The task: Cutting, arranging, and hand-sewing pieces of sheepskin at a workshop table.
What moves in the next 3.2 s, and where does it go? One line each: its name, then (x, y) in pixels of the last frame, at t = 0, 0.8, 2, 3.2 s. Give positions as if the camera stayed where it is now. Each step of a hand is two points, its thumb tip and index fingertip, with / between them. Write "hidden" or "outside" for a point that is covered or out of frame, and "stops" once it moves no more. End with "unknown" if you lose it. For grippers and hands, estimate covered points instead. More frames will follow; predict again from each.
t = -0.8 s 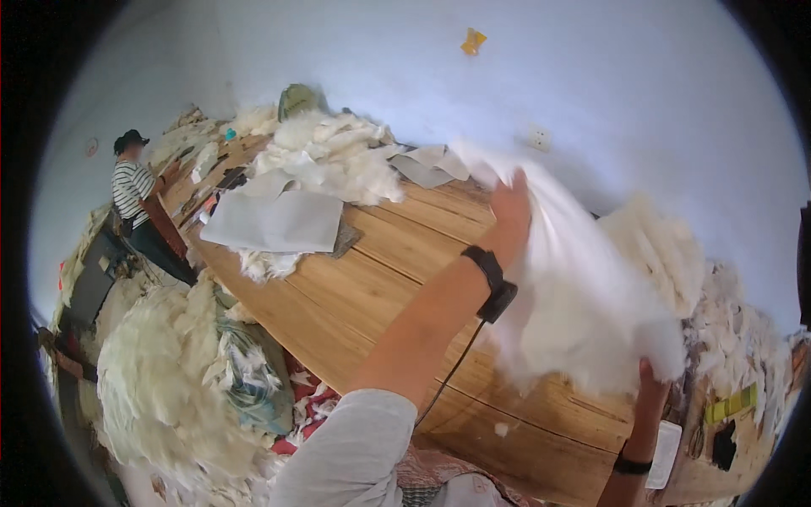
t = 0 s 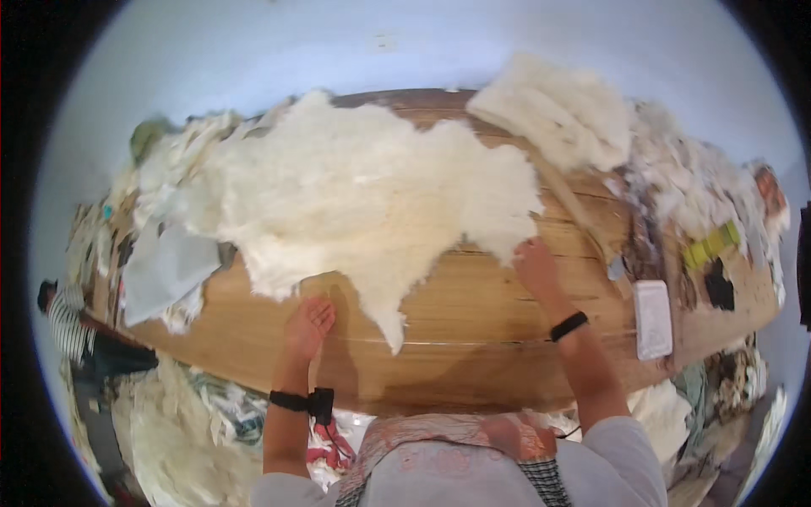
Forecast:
large cream sheepskin pelt: (361, 193) (380, 212) (371, 226) (325, 238)
large metal shears: (637, 234) (636, 250) (603, 265) (408, 325)
left hand: (306, 299)/(319, 297) (341, 353)/(342, 352) (522, 272)/(511, 237) (356, 359)/(362, 363)
right hand: (526, 261)/(528, 255) (632, 249)/(635, 248) (608, 292)/(612, 281) (451, 329)/(445, 305)

